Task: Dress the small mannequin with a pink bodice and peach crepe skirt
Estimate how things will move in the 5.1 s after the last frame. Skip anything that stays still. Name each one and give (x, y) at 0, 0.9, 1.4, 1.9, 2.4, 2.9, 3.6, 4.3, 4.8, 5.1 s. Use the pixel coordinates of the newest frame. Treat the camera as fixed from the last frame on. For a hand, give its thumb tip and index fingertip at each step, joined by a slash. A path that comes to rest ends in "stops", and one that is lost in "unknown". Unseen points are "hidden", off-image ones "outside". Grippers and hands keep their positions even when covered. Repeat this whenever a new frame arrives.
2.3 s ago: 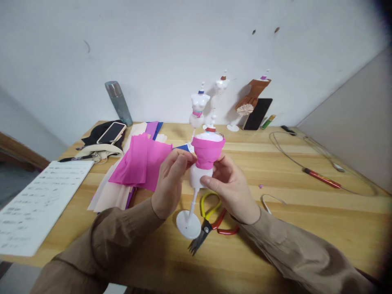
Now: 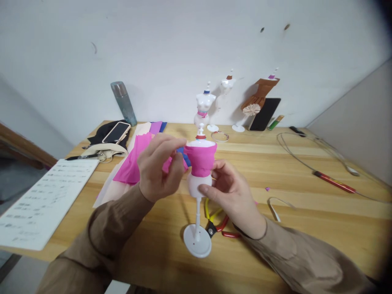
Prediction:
small white mannequin with pink bodice: (200, 177) (198, 182) (199, 180) (208, 166) (211, 172) (218, 177) (211, 173) (212, 180) (214, 184) (216, 179)
left hand: (179, 154)/(192, 147) (182, 147)/(186, 149) (173, 128)/(179, 139) (217, 168)/(218, 163) (219, 176)/(221, 164) (228, 186)/(229, 173) (215, 175)/(221, 171) (212, 183)/(223, 184) (209, 181)/(224, 186) (213, 170)/(222, 178)
right hand: (198, 185)/(205, 172) (197, 189)/(204, 175) (198, 188)/(204, 174) (203, 175)/(214, 165) (243, 160)/(253, 148) (248, 162)/(255, 156) (260, 153)/(254, 149) (249, 159)/(242, 160) (255, 164)/(248, 176) (254, 173)/(253, 159)

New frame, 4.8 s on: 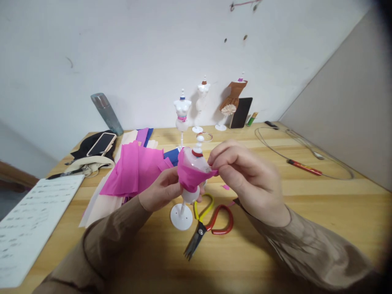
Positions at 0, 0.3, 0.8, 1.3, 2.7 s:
small white mannequin with pink bodice: (190, 187) (193, 181) (197, 182) (197, 178) (195, 177)
left hand: (184, 185)/(202, 188) (188, 174)/(199, 180) (209, 188)/(204, 181) (208, 185)/(197, 183) (202, 182)/(198, 178)
right hand: (219, 165)/(215, 176) (217, 174)/(215, 161) (220, 163)/(219, 159) (227, 159)/(220, 153) (224, 158)/(218, 163)

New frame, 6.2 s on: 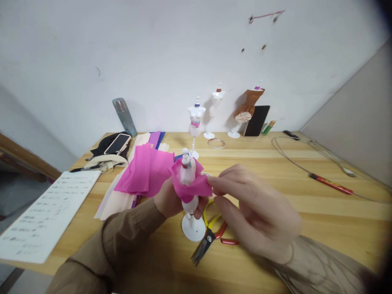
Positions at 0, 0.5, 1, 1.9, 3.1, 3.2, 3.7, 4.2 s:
small white mannequin with pink bodice: hidden hidden (189, 186) (198, 162) (189, 174) stops
right hand: (222, 195)/(207, 184) (210, 181)/(196, 163) (217, 181)/(207, 168) (192, 183)/(190, 166) (186, 198)/(184, 184) (187, 197)/(184, 182) (186, 201)/(184, 187) (186, 201)/(184, 187)

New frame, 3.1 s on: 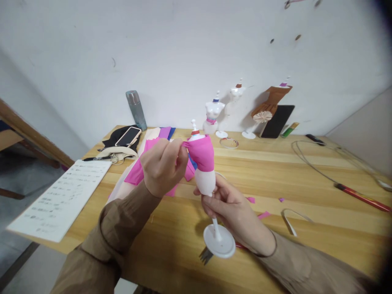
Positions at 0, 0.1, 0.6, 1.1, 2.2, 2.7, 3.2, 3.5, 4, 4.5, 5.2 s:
small white mannequin with pink bodice: (205, 171) (206, 171) (206, 173) (204, 173) (220, 170) (234, 170) (223, 178) (212, 169) (204, 161) stops
left hand: (179, 148)/(184, 146) (181, 149)/(187, 146) (183, 150)/(189, 143) (185, 145)/(191, 143) (208, 162)/(209, 170) (236, 193)/(233, 165) (235, 198)/(230, 184) (222, 182)/(221, 175) (212, 172)/(210, 164) (217, 171)/(212, 172) (212, 160)/(214, 172)
right hand: (201, 195)/(198, 181) (202, 195)/(198, 179) (200, 199)/(198, 184) (200, 199)/(198, 185) (210, 184)/(217, 174) (219, 187)/(215, 177) (205, 190)/(202, 186) (204, 187)/(198, 178) (224, 167)/(217, 163) (237, 161)/(232, 160) (214, 177)/(215, 188)

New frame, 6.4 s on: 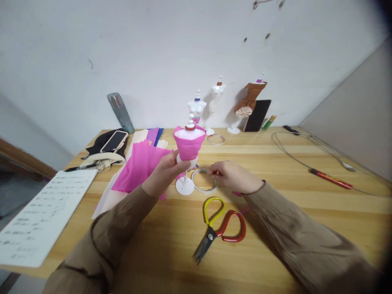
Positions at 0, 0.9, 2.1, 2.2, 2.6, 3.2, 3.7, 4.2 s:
small white mannequin with pink bodice: (188, 157) (188, 155) (187, 160) (183, 160) (178, 160) (176, 154) (179, 150) (201, 162)
small blue crepe piece: (180, 154) (180, 154) (180, 154) (180, 154) (180, 154) (191, 172) stops
thin white tape roll: (204, 180) (215, 173) stops
left hand: (193, 161)/(195, 158) (191, 158)/(194, 158) (183, 151)/(194, 164) (182, 156)/(192, 166) (182, 163)/(185, 165) (180, 158)/(180, 156) (184, 154)/(182, 146) (202, 174)/(200, 157)
right hand: (212, 176)/(210, 180) (228, 172)/(221, 174) (209, 164)/(203, 157) (215, 161)/(211, 158) (205, 179)/(196, 174) (202, 177)/(194, 176) (210, 182)/(208, 184) unknown

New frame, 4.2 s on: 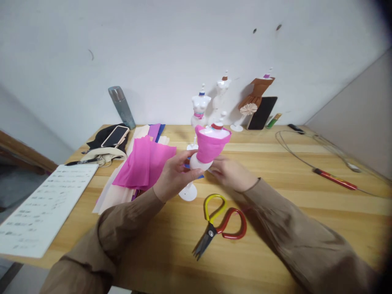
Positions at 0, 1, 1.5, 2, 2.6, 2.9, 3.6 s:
small white mannequin with pink bodice: (204, 158) (214, 148) (211, 151) (213, 148) (213, 148) (214, 148) (204, 153)
pink crepe sheets: (143, 163) (143, 163) (143, 163) (143, 163) (152, 165) (167, 167) (123, 153)
small blue crepe piece: (196, 172) (185, 161) (183, 158) (192, 173) (189, 175) (192, 176) hidden
left hand: (204, 170)/(203, 153) (177, 165)/(178, 167) (177, 161)/(175, 164) (186, 178)/(185, 176) (146, 154)/(139, 143) (183, 171)/(173, 157) (136, 148)/(133, 144)

